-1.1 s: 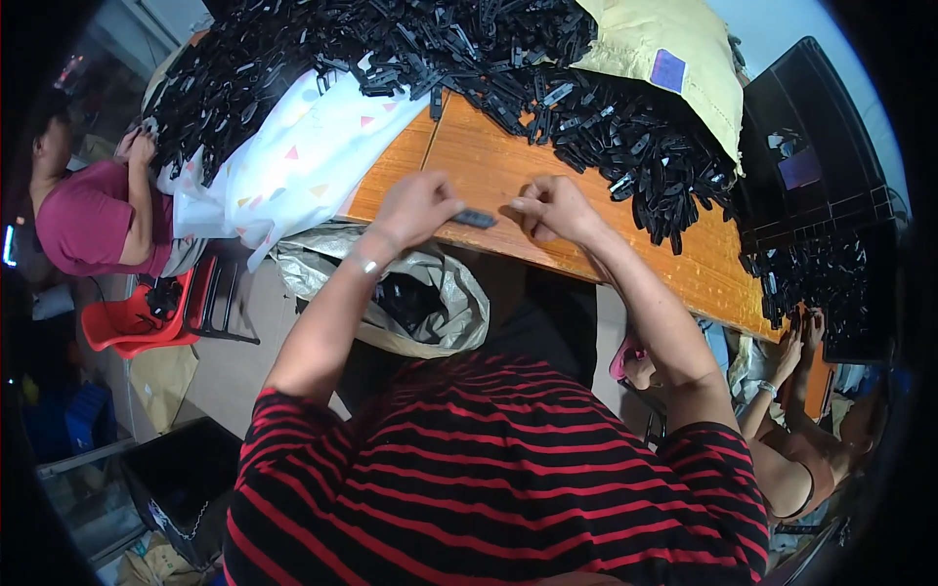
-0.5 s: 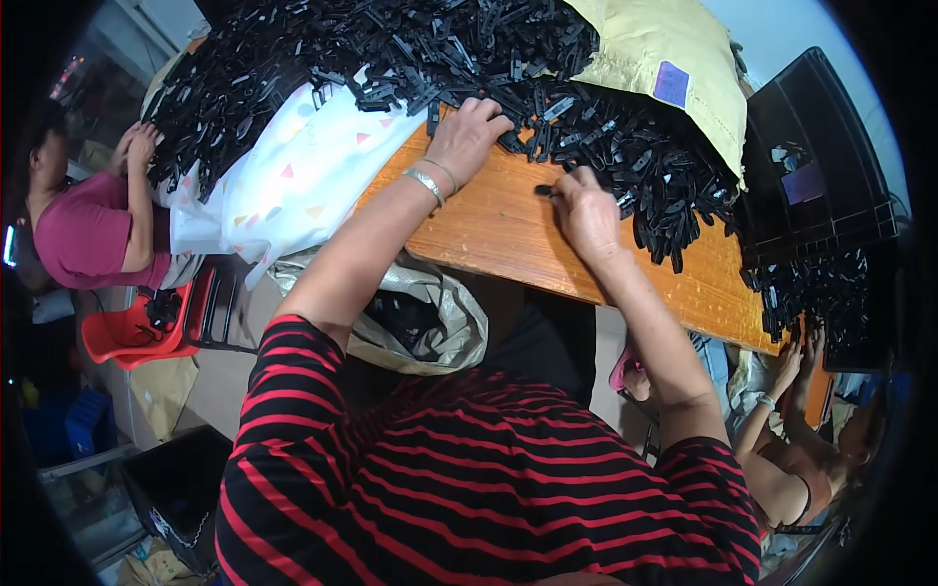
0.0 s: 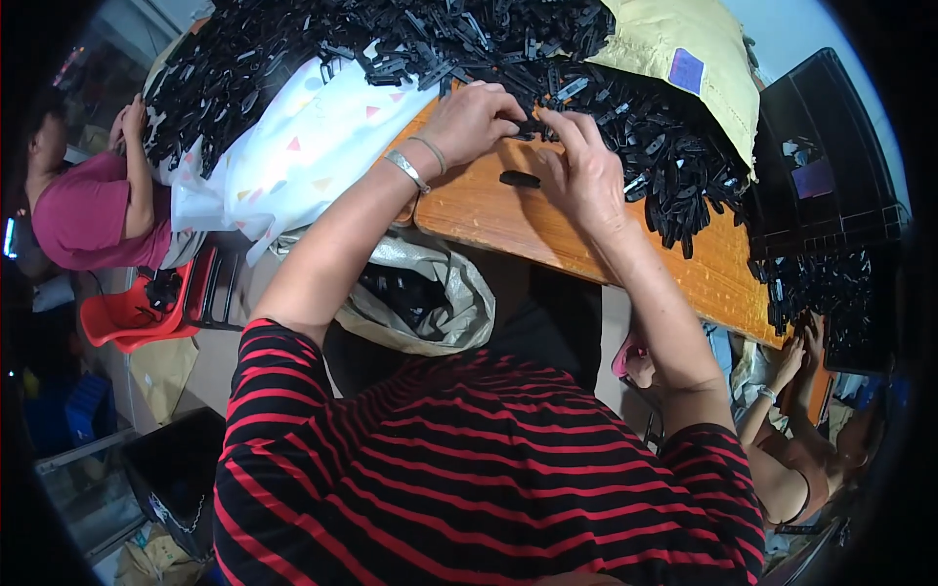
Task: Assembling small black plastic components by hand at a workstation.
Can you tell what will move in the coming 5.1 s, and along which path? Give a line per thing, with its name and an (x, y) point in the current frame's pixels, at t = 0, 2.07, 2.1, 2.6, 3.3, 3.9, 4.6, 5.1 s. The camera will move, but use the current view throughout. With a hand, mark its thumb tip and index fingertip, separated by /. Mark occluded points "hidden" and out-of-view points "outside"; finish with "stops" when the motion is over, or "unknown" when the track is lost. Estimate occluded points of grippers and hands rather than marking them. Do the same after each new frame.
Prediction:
black plastic clip: hidden (509, 132) (509, 132) (512, 149) (544, 174) (542, 177) hidden hidden
black plastic clip cover: hidden (589, 149) (587, 151) (531, 178) hidden hidden hidden hidden
black plastic clip cover: hidden hidden hidden hidden hidden hidden (583, 150) (536, 184)
left hand: (510, 123)/(516, 114) (478, 155)/(477, 142) (482, 148)/(481, 135) (494, 145)/(490, 139) (534, 165)/(522, 160) (529, 164)/(513, 162) (512, 131)/(516, 123) (524, 124)/(516, 117)
right hand: (550, 150)/(548, 129) (591, 158)/(595, 148) (587, 160)/(591, 150) (540, 173)/(547, 164) (555, 172)/(561, 178) (549, 172)/(566, 181) (586, 160)/(592, 145) (553, 186)/(560, 180)

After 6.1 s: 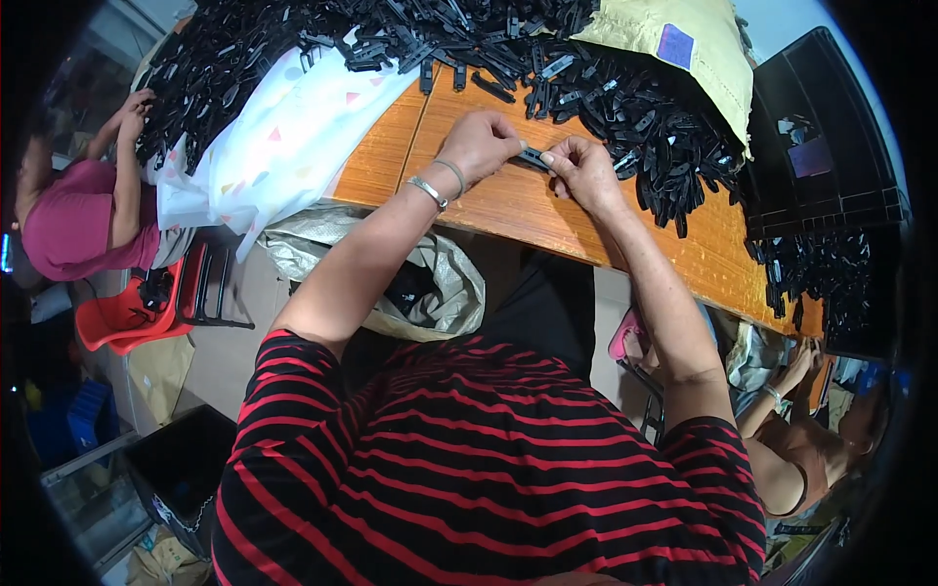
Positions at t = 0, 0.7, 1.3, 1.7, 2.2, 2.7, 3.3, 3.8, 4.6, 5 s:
black plastic clip: (533, 155) (528, 174) hidden hidden hidden hidden hidden hidden hidden hidden
black plastic clip: hidden hidden (526, 101) (521, 108) (529, 130) (530, 152) (530, 160) (473, 229) hidden hidden
black plastic clip cover: hidden hidden (563, 117) (541, 144) (528, 159) hidden hidden hidden hidden hidden
black plastic clip: hidden hidden hidden hidden hidden (541, 124) (541, 124) (541, 124) (506, 127) (513, 137)
black plastic clip cover: hidden hidden hidden hidden hidden hidden hidden hidden (536, 136) (516, 152)
left hand: (523, 144)/(512, 142) (510, 162)/(495, 161) (515, 130)/(506, 121) (507, 113)/(498, 111) (513, 145)/(507, 147) (524, 137)/(517, 134) (519, 148)/(504, 146) (460, 213)/(445, 210) (493, 133)/(481, 131) (494, 136)/(488, 134)
right hand: (544, 152)/(551, 162) (541, 167)/(556, 172) (570, 125)/(573, 113) (552, 152)/(565, 139) (535, 144)/(536, 139) (542, 146)/(549, 158) (533, 152)/(553, 165) (550, 163)/(572, 171) (546, 137)/(550, 129) (535, 127)/(530, 124)

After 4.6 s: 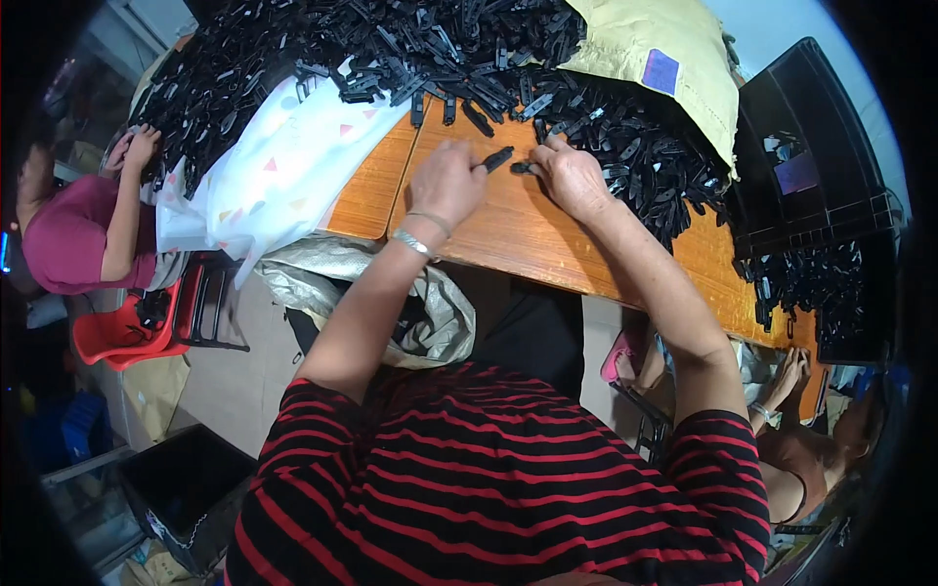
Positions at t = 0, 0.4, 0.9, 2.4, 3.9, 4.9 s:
black plastic clip: (495, 160) (501, 170) (508, 178) hidden hidden hidden
black plastic clip cover: (525, 167) (505, 184) hidden hidden hidden hidden
black plastic clip: (448, 110) (448, 110) (448, 110) (454, 105) (470, 186) (463, 233)
black plastic clip cover: hidden hidden hidden (550, 163) (471, 196) hidden
left hand: (482, 165)/(471, 163) (483, 168)/(477, 167) (498, 168)/(484, 164) (454, 114)/(454, 101) (457, 168)/(459, 171) (445, 221)/(429, 219)
right hand: (535, 168)/(538, 160) (523, 159)/(519, 156) (520, 173)/(527, 185) (556, 173)/(560, 154) (487, 182)/(494, 188) (480, 218)/(502, 220)

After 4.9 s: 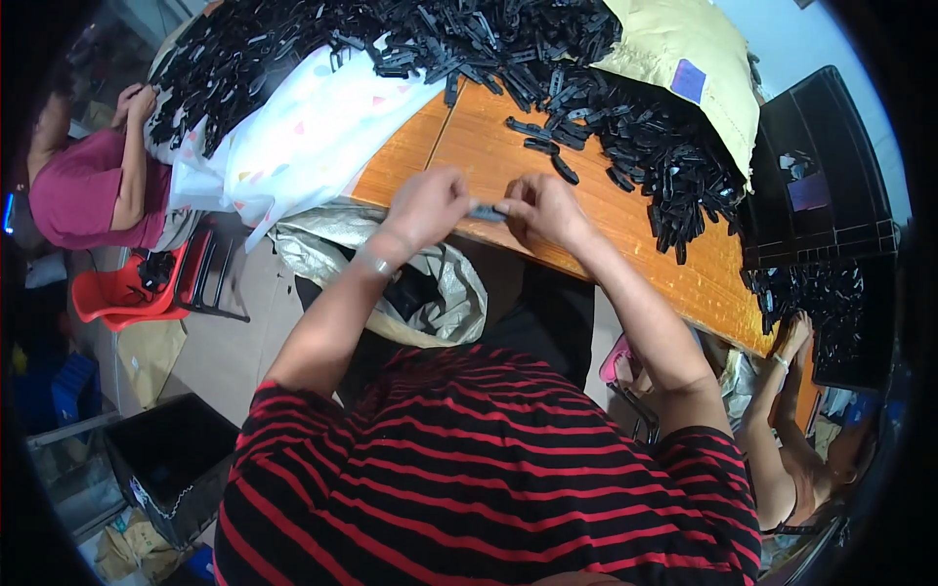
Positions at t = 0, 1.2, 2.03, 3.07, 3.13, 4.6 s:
black plastic clip: (526, 127) (498, 145) (521, 178) hidden hidden hidden
black plastic clip cover: (564, 170) (514, 178) hidden hidden hidden hidden
black plastic clip: (451, 88) (451, 88) (451, 88) (451, 88) (450, 82) (490, 157)
black plastic clip cover: (541, 145) (541, 145) (541, 145) (547, 133) (547, 133) (488, 167)
left hand: (467, 200)/(450, 196) (486, 142)/(484, 134) (514, 163)/(502, 160) (450, 114)/(440, 107) (453, 98)/(442, 91) (485, 146)/(477, 146)
right hand: (501, 201)/(522, 205) (534, 176)/(538, 166) (533, 177)/(538, 185) (536, 141)/(548, 132) (536, 141)/(549, 135) (499, 155)/(513, 165)

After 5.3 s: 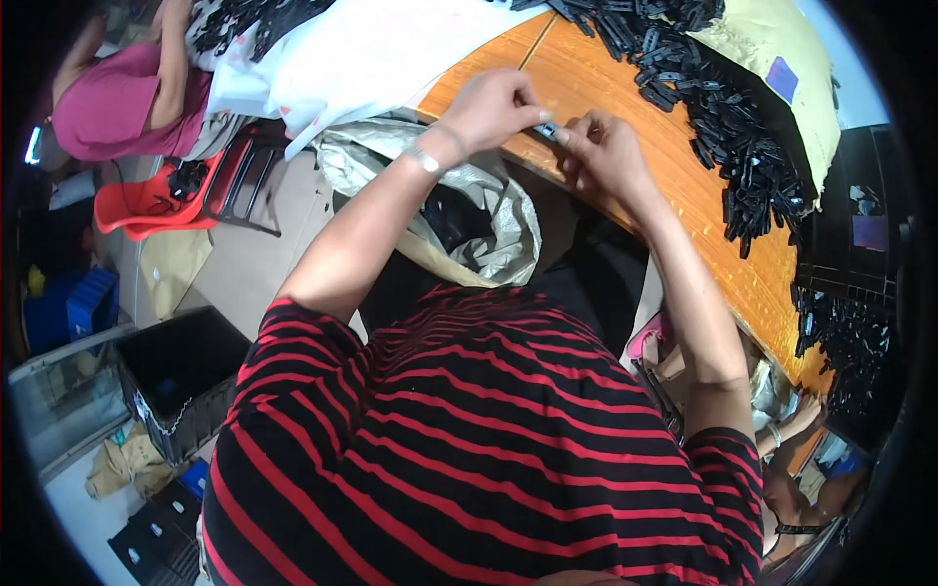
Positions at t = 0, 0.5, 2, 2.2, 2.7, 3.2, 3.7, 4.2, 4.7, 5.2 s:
white woven sack: (447, 205) (427, 207) stops
left hand: (540, 112)/(522, 108) (372, 192)/(353, 169) (287, 228)/(291, 220) (360, 309)/(372, 300) (395, 352)/(406, 346) (383, 316)/(391, 316) (381, 329)/(385, 327) (348, 304)/(348, 303) (263, 221)/(263, 220) (474, 6)/outside
right hand: (555, 129)/(571, 143) (512, 223)/(532, 195) (557, 216)/(548, 201) (664, 275)/(654, 276) (657, 306)/(652, 316) (643, 302)/(639, 312) (622, 331)/(620, 337) (583, 368)/(582, 369) (585, 375)/(588, 373) (663, 125)/(674, 107)

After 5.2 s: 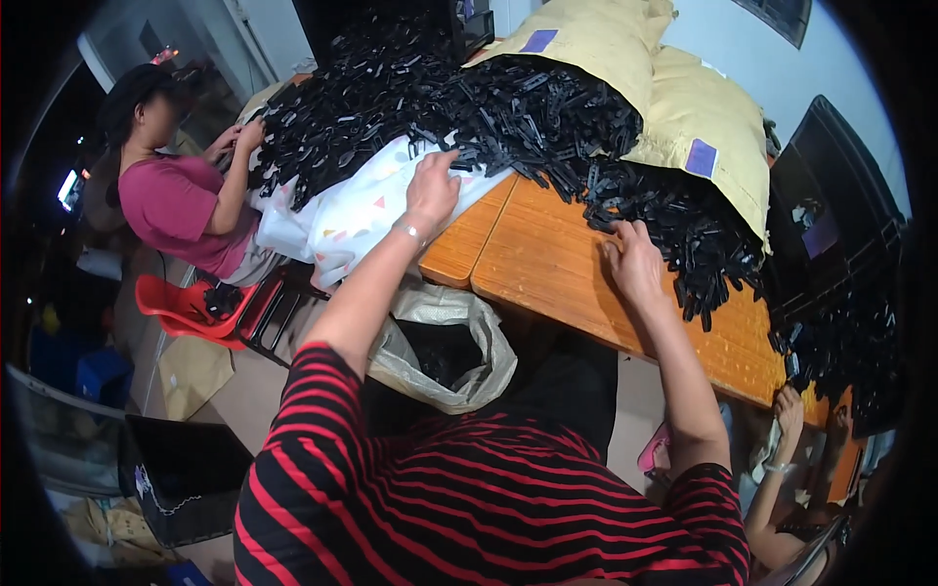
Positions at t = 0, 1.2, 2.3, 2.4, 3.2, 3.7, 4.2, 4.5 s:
black plastic clip: hidden (512, 201) (529, 244) (536, 241) (530, 249) hidden hidden hidden
black plastic clip cover: (602, 226) (558, 233) (526, 255) (531, 253) hidden hidden hidden hidden
black plastic clip cover: hidden hidden hidden hidden hidden (579, 218) (535, 242) (534, 241)
black plastic clip: hidden hidden hidden hidden hidden hidden (497, 200) (456, 165)
left hand: (456, 177)/(455, 153) (506, 203)/(501, 199) (524, 231)/(521, 234) (530, 229)/(525, 233) (523, 240)/(509, 240) (473, 253)/(473, 245) (490, 202)/(492, 196) (458, 172)/(449, 167)
right hand: (610, 245)/(616, 227) (566, 238)/(570, 226) (541, 238)/(541, 238) (546, 234)/(549, 239) (538, 242)/(549, 249) (583, 225)/(584, 215) (544, 244)/(547, 240) (541, 242)/(546, 240)

